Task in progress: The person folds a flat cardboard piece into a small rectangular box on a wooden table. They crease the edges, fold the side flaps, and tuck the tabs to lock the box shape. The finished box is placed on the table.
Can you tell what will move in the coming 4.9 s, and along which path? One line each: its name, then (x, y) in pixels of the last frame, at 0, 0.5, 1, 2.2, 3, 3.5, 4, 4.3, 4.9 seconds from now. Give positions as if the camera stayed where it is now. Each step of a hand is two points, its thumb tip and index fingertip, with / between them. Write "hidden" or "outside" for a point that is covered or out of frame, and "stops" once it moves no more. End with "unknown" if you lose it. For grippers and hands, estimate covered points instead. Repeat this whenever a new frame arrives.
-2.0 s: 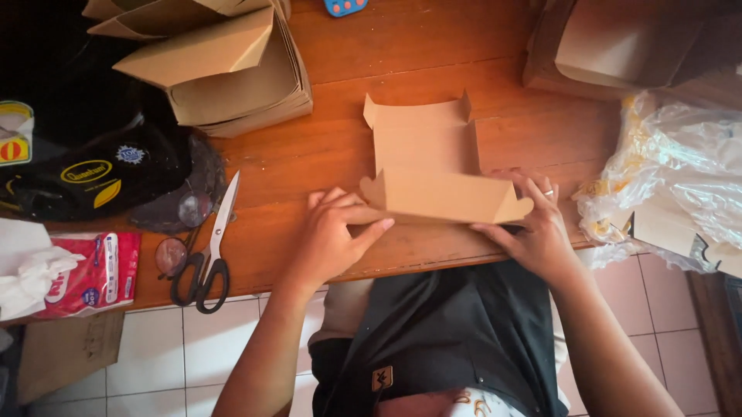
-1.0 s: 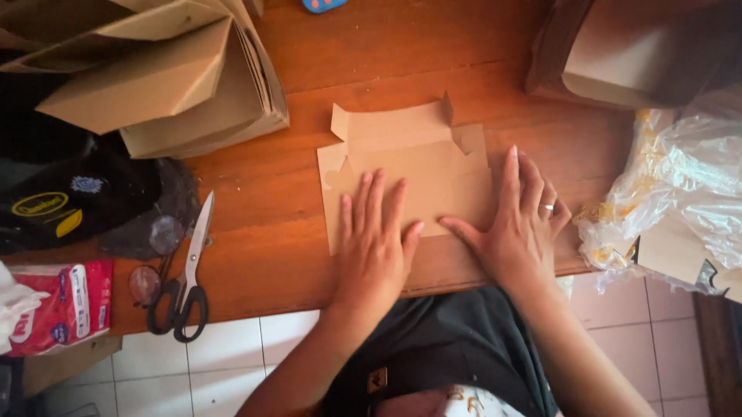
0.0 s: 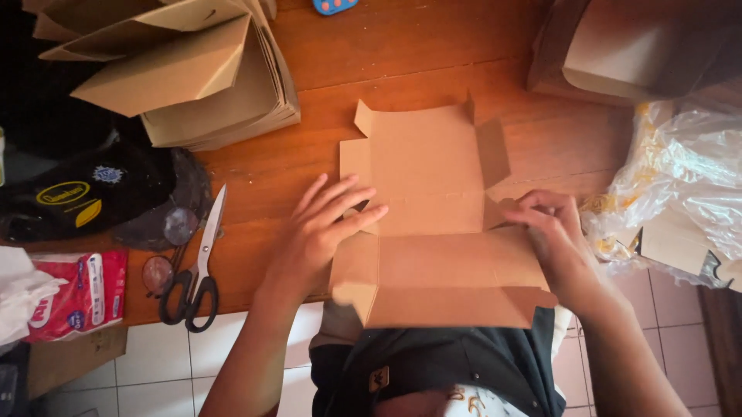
brown cardboard box blank: (431, 218) (421, 177) (420, 132) (414, 154) (421, 244) (432, 254) (434, 262) (435, 269) (441, 267)
left hand: (356, 224)/(384, 209) (380, 222)/(372, 209) (403, 180)/(357, 126) (342, 185)/(299, 151) (372, 189)/(348, 147) (371, 173)/(377, 152) (374, 184)/(381, 184) (428, 219)/(424, 181) (383, 202)/(357, 163)
right hand: (518, 256)/(511, 216) (479, 205)/(491, 189) (443, 177)/(515, 108) (474, 190)/(476, 189) (458, 181)/(462, 138) (451, 166)/(446, 127) (462, 162)/(464, 164) (443, 197)/(439, 176) (465, 196)/(489, 150)

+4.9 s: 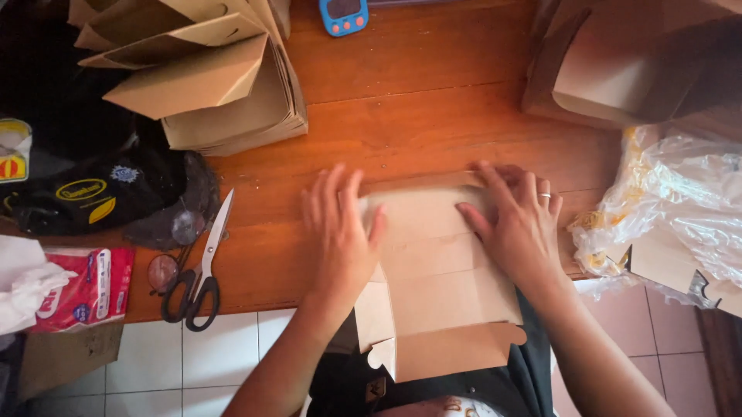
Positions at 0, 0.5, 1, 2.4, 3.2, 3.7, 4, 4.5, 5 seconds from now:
brown cardboard box blank: (436, 276) (425, 247) (420, 236) (411, 199) (391, 188) (390, 187) (393, 188) (383, 187) (384, 182)
left hand: (381, 211)/(358, 174) (383, 184)/(371, 152) (379, 178)/(374, 148) (402, 233)/(404, 220) (429, 268)/(430, 259) (424, 261)/(419, 266) (445, 260)/(428, 262) (454, 256)/(450, 243) (453, 257)/(471, 233)
right hand: (459, 209)/(482, 166) (462, 183)/(471, 142) (462, 173)/(475, 140) (472, 192)/(473, 188) (497, 205)/(491, 188) (490, 237)/(466, 235) (475, 257)/(470, 246) (470, 242)/(473, 225) (462, 230)/(479, 201)

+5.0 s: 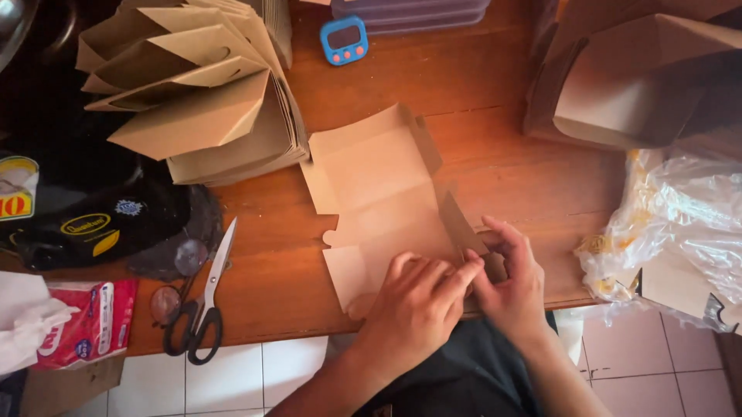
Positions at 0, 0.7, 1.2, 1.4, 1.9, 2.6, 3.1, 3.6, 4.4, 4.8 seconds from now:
brown cardboard box blank: (388, 208) (379, 219) (412, 206) (436, 205) (425, 192) (419, 213) (417, 222) (427, 223) (414, 205) (423, 219)
left hand: (460, 287)/(478, 262) (412, 245)/(414, 247) (444, 254)/(447, 251) (471, 273)/(471, 269) (463, 280)/(458, 279) (472, 282)/(457, 299) (482, 291)/(482, 293) (478, 287)/(480, 283) (479, 276)/(472, 284) (472, 273)/(462, 274)
right hand: (469, 256)/(485, 226) (443, 298)/(437, 278) (497, 332)/(475, 292) (525, 346)/(508, 317) (503, 299)/(500, 300) (491, 273)/(506, 273) (492, 275)/(501, 275) (494, 279)/(509, 269) (493, 271)/(510, 251) (496, 268)/(505, 246)

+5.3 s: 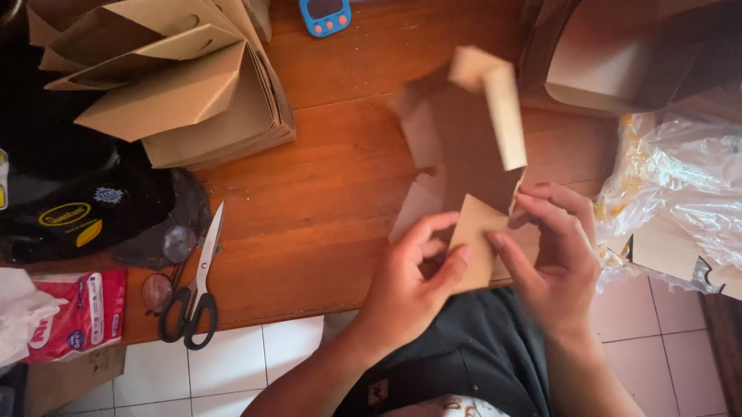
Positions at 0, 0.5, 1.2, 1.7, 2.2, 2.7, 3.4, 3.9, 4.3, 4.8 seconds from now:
brown cardboard box blank: (464, 171) (448, 180) (423, 196) (426, 197) (405, 203) (403, 195) (423, 178) (428, 169) (415, 171) (409, 222)
left hand: (471, 254)/(468, 224) (440, 241)/(439, 238) (428, 230)/(427, 234) (420, 229)/(420, 240) (423, 233)/(426, 216) (444, 236)/(444, 233) (465, 257)/(453, 210) (465, 217)/(462, 208) (464, 219)/(460, 208) (483, 253)/(466, 239)
right hand: (491, 231)/(513, 205) (461, 245)/(480, 219) (451, 254)/(444, 248) (462, 260)/(446, 245) (455, 266)/(444, 245) (463, 253)/(460, 235) (457, 232)/(494, 195) (516, 211)/(531, 199) (486, 218)/(494, 210) (487, 241)/(494, 237)

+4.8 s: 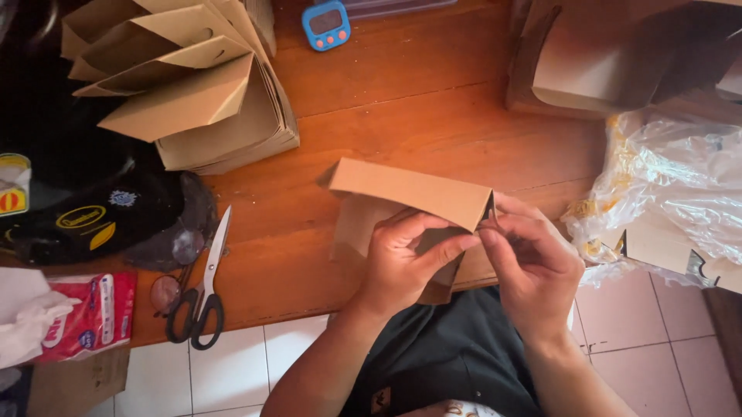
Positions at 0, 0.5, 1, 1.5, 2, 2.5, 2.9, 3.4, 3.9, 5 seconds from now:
brown cardboard box blank: (408, 214) (394, 241) (399, 238) (402, 222) (425, 227) (457, 250) (463, 243) (459, 231) (459, 229) (464, 226)
left hand: (477, 239)/(462, 227) (478, 250)/(464, 228) (472, 237)/(469, 213) (463, 233)/(467, 220) (480, 254)/(482, 220) (390, 264)/(368, 241) (405, 243)/(401, 228) (417, 256)/(415, 244) (429, 260)/(429, 243) (416, 247)/(420, 241)
right hand: (482, 230)/(488, 226) (474, 243)/(477, 236) (478, 238)/(483, 229) (472, 226)/(479, 221) (500, 206)/(510, 207) (529, 197)/(538, 200) (457, 279)/(466, 246) (440, 259)/(459, 253) (444, 254)/(452, 248) (437, 257)/(459, 260)

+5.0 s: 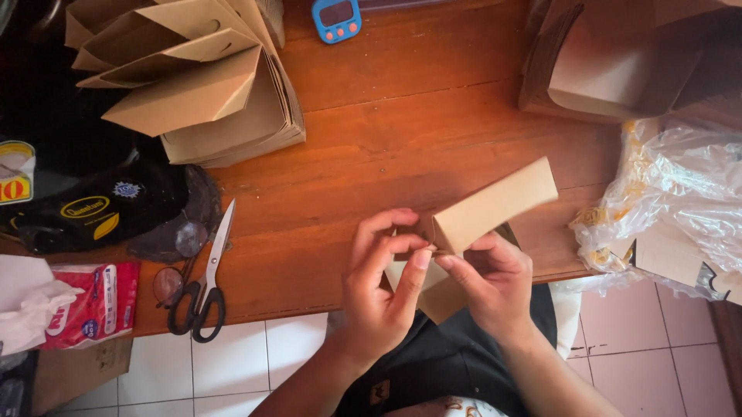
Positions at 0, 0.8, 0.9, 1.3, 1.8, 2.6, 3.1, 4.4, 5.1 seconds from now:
brown cardboard box blank: (470, 232) (470, 234) (470, 233) (467, 225) (431, 254) (447, 188) (416, 174) (366, 213) (360, 226)
left hand: (419, 253)/(424, 246) (450, 267)/(415, 216) (450, 269)/(426, 215) (425, 243)/(413, 200) (370, 212)/(360, 164) (375, 209)/(376, 195) (359, 225)/(361, 219) (391, 240)/(387, 241) (395, 240)/(383, 255)
right hand: (440, 260)/(462, 264) (446, 255)/(451, 255) (442, 259)/(446, 254) (442, 238)/(440, 240) (487, 224)/(520, 193) (489, 223)/(505, 219) (430, 261)/(434, 263) (454, 259)/(443, 252) (421, 263)/(415, 249)

